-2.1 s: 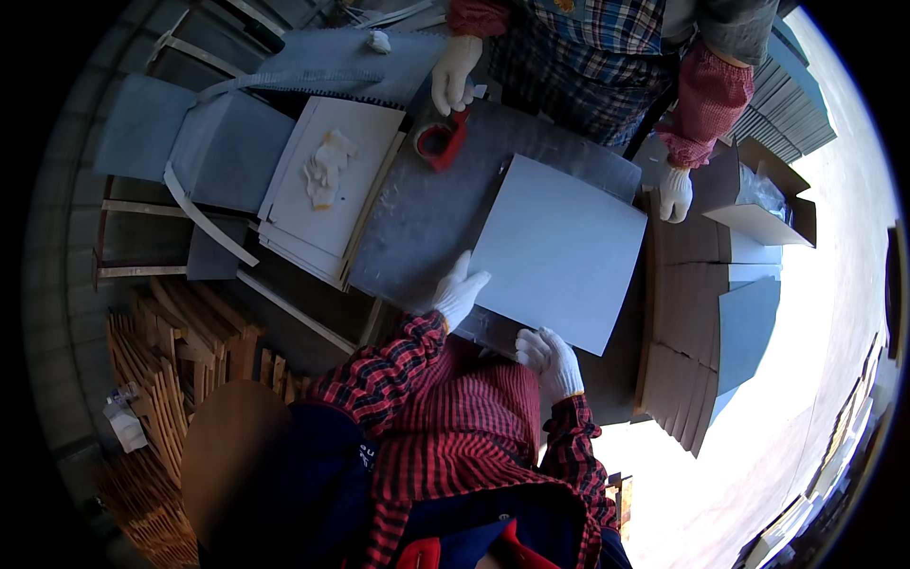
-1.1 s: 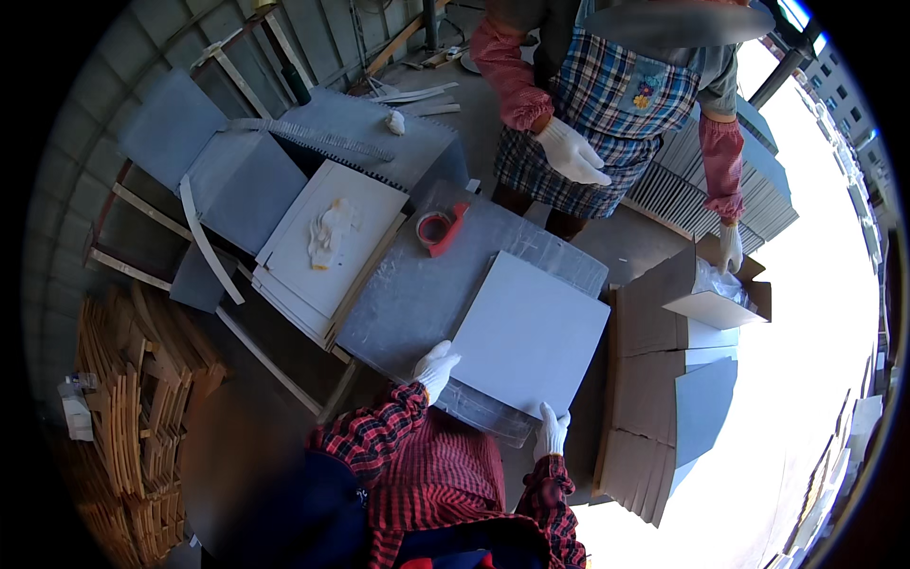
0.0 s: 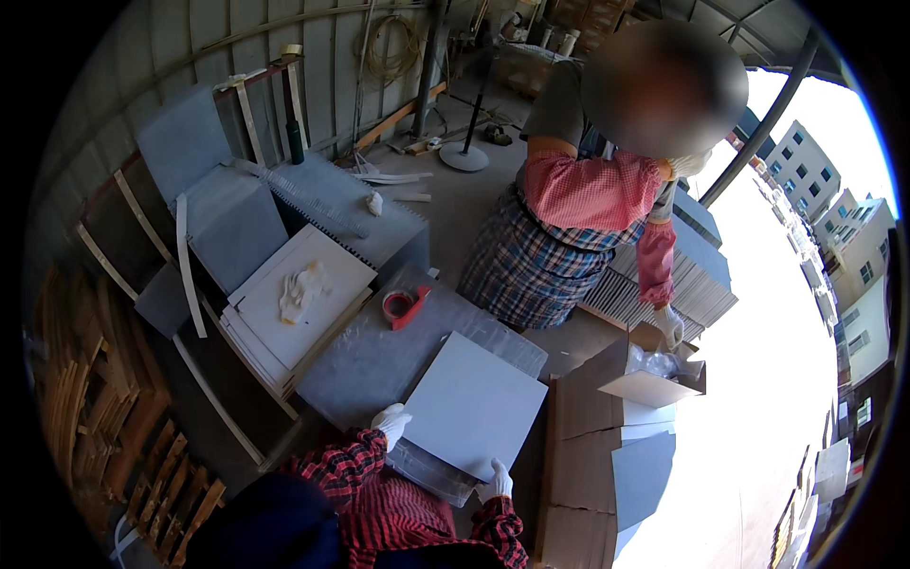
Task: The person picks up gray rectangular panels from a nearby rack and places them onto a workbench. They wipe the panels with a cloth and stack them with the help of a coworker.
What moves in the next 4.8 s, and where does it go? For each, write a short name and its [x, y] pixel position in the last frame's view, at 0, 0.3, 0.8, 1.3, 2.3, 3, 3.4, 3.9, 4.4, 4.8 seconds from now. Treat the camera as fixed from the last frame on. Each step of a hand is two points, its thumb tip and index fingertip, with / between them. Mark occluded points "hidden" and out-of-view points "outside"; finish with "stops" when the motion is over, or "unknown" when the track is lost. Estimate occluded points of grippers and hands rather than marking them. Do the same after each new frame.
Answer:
left hand: [408, 415]/[404, 409] [406, 416]/[398, 407] [381, 451]/[382, 445] [356, 476]/[358, 470] [247, 481]/[249, 479] [235, 415]/[242, 414] [207, 414]/[210, 416] [158, 336]/[152, 326] [166, 301]/[157, 287] [163, 301]/[158, 288]
right hand: [470, 479]/[493, 462] [472, 481]/[492, 459] [490, 483]/[486, 485] [440, 538]/[442, 534] [337, 466]/[339, 463] [272, 402]/[275, 395] [181, 267]/[192, 248] [199, 231]/[211, 206] stops

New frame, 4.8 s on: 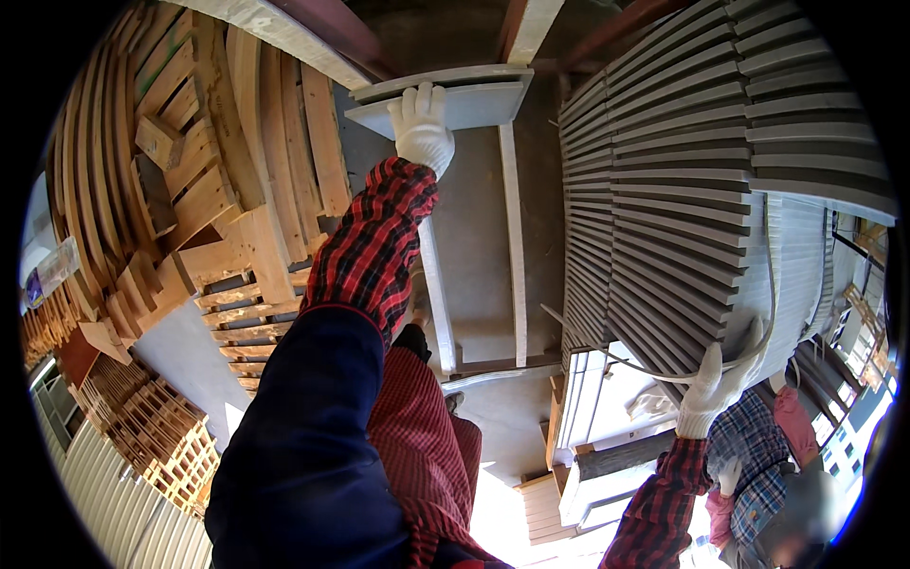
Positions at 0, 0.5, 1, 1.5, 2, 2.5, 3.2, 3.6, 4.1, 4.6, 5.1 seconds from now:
gray rectangular panel: [448, 108] [449, 156] [439, 214] [413, 333] [456, 480] [561, 482] [563, 458] [568, 453] [570, 462] [556, 476] [584, 468]
bunch of white work gloves with yellow cuffs: [650, 404] [650, 404] [650, 404] [650, 404] [650, 404] [650, 404] [650, 404] [650, 404] [650, 404] [635, 400] [555, 488]
left hand: [443, 124]/[443, 90] [432, 170]/[420, 175] [414, 236]/[397, 225] [383, 371]/[373, 355] [420, 536]/[415, 516] [554, 497]/[552, 483] [573, 449]/[565, 436] [551, 452]/[540, 440] [522, 461]/[528, 442] [525, 471]/[526, 447] [534, 450]/[535, 449]
right hand: [716, 345]/[764, 325] [711, 345]/[761, 325] [699, 332]/[756, 316] [707, 336]/[758, 321] [526, 455]/[531, 425] [564, 509]/[557, 494] [546, 499]/[536, 485] [549, 496]/[536, 483] [616, 501]/[616, 488] [641, 398]/[651, 386] [534, 492]/[545, 490]

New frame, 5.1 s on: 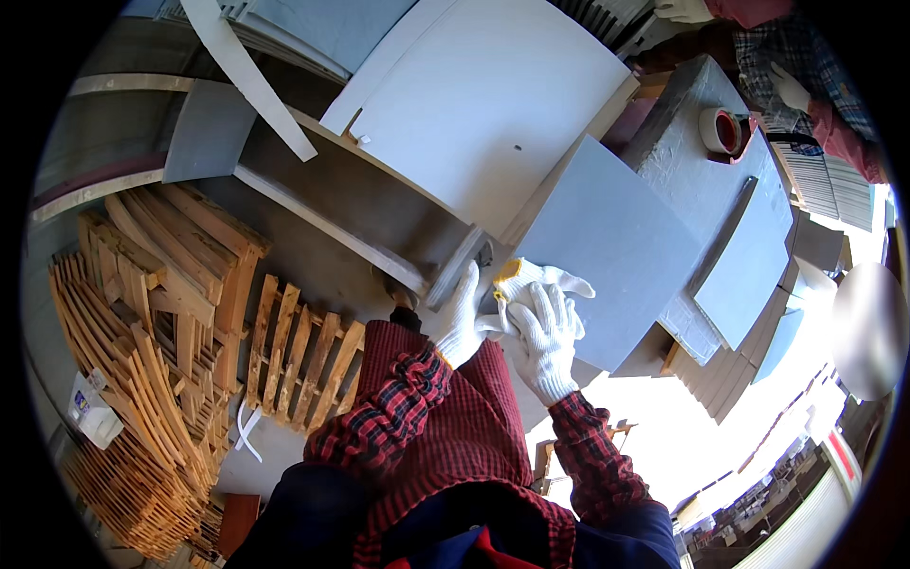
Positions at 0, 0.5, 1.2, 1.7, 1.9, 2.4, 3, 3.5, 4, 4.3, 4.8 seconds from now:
gray rectangular panel: [604, 245] [579, 252] [595, 258] [586, 253] [596, 255] [593, 258] [591, 255] [594, 256] [595, 252] [600, 255] [589, 260]
bunch of white work gloves with yellow cuffs: [537, 289] [647, 187] [607, 403] [618, 251] [576, 376] [629, 264] [623, 222] [585, 274] [587, 354] [475, 98] [471, 97]
left hand: [465, 264]/[501, 271] [484, 271]/[500, 269] [480, 259]/[504, 261] [475, 251]/[503, 262] [477, 254]/[505, 264] [475, 254]/[503, 263] [475, 255]/[505, 263] [469, 258]/[510, 267] [481, 273]/[503, 276] [485, 282]/[491, 278] [493, 275]/[496, 276]
right hand: [518, 320]/[521, 302] [633, 205]/[645, 189] [600, 408]/[615, 395] [613, 276]/[614, 269] [581, 384]/[576, 382] [621, 294]/[621, 278] [623, 252]/[622, 235] [596, 300]/[594, 282] [598, 356]/[593, 347] [483, 154]/[465, 127] [633, 332]/[648, 326]

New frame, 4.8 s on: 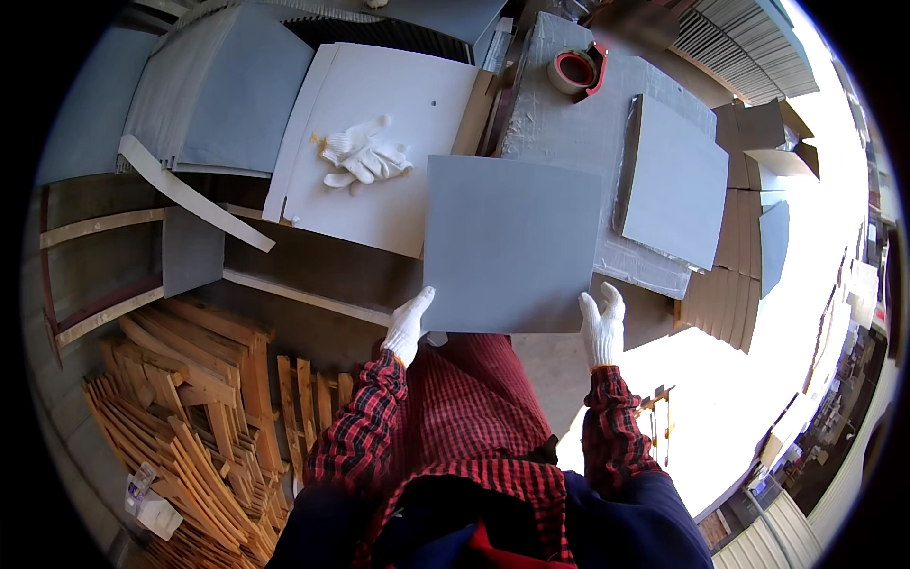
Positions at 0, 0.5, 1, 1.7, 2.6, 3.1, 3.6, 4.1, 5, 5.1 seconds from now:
gray rectangular panel: [510, 245] [490, 302] [474, 365] [694, 218] [670, 186] [681, 174] stops
left hand: [429, 288]/[439, 289] [408, 316]/[420, 311] [397, 383]/[406, 377] [625, 214]/[604, 230] [613, 224]/[593, 216] [596, 214]/[586, 207] [617, 220]/[605, 207] [448, 362]/[437, 351] [328, 381]/[332, 379] [299, 370]/[297, 367]
right hand: [581, 293]/[600, 282] [576, 321]/[564, 314] [569, 364]/[556, 352] [718, 272]/[702, 268] [683, 271]/[696, 250] [701, 257]/[705, 257] [700, 255]/[710, 254] [606, 302]/[608, 302] [397, 245]/[393, 216] [375, 222]/[365, 181]

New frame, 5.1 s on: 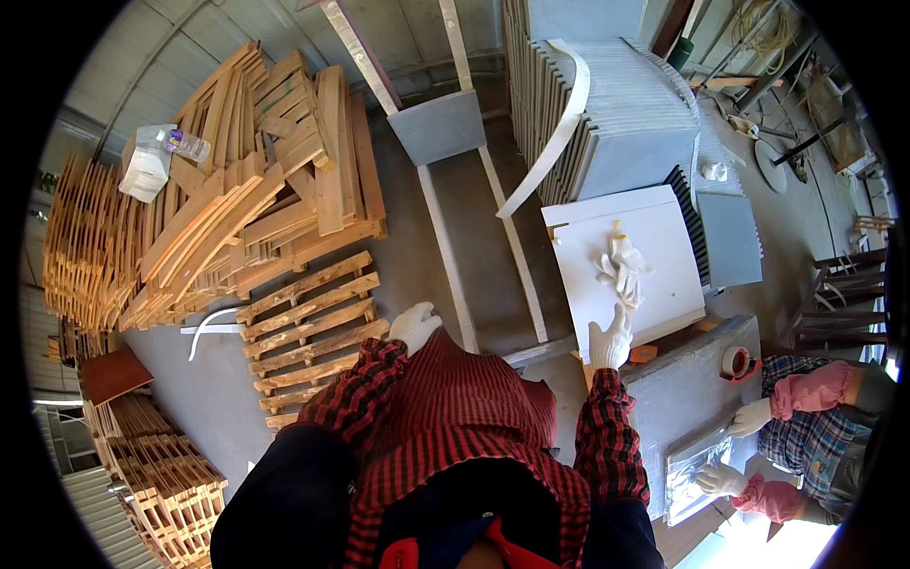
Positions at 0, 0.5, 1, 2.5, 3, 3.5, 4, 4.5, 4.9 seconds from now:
gray rectangular panel: [438, 128] [438, 128] [441, 122] [443, 163] [428, 229] [497, 312] [566, 343] [594, 327] [588, 327]
bunch of white work gloves with yellow cuffs: [623, 267] [623, 267] [630, 269] [625, 289] [547, 318] [545, 448] [659, 413] [656, 424] [656, 424]
left hand: [439, 318]/[429, 308] [429, 182]/[416, 162] [442, 125]/[435, 103] [429, 159]/[428, 156] [413, 223]/[411, 222] [485, 321]/[483, 313] [569, 354]/[562, 343] [602, 340]/[590, 329] [593, 340]/[583, 329]
right hand: [594, 327]/[617, 306] [615, 299]/[636, 279] [622, 297]/[641, 281] [610, 292]/[626, 291] [551, 305]/[557, 308] [556, 448]/[561, 440] [653, 422]/[661, 424] [651, 462]/[677, 465] [653, 467]/[678, 462]

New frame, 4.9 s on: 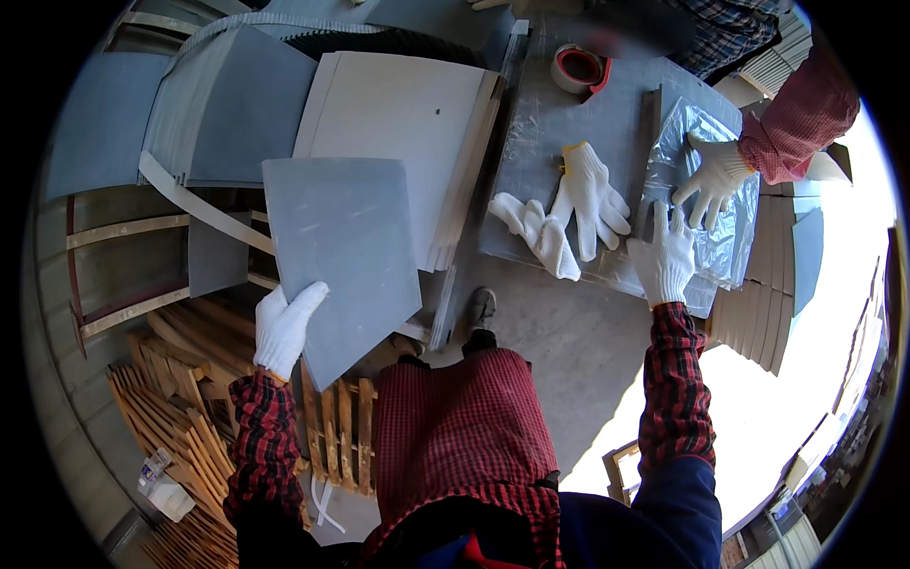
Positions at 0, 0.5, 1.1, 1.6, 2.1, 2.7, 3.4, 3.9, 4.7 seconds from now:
gray rectangular panel: [700, 192] [700, 192] [703, 194] [712, 201] [703, 211] [708, 206] [698, 186] [700, 195] [700, 195]
gray rectangular panel: [343, 262] [346, 259] [345, 260] [345, 256] [345, 260] [351, 260] [344, 252] [330, 254] [335, 283]
bunch of white work gloves with yellow cuffs: [569, 211] [569, 211] [569, 211] [569, 211] [569, 211] [569, 211] [569, 211] [553, 213] [517, 366]
clear plastic film: [700, 192] [700, 192] [702, 194] [711, 200] [702, 210] [708, 206] [695, 183] [699, 194] [699, 194]
left hand: [319, 287]/[321, 281] [325, 288]/[324, 289] [330, 291]/[329, 296] [327, 290]/[328, 292] [329, 291]/[327, 289] [336, 287]/[334, 287] [323, 280]/[323, 281] [291, 264]/[304, 260] [282, 288]/[302, 273]
right hand: [643, 243]/[662, 205] [643, 242]/[661, 204] [643, 251]/[662, 213] [663, 282]/[677, 245] [644, 248]/[667, 213] [692, 294]/[678, 296] [662, 250]/[646, 257] [545, 220]/[554, 192] [531, 360]/[533, 341]

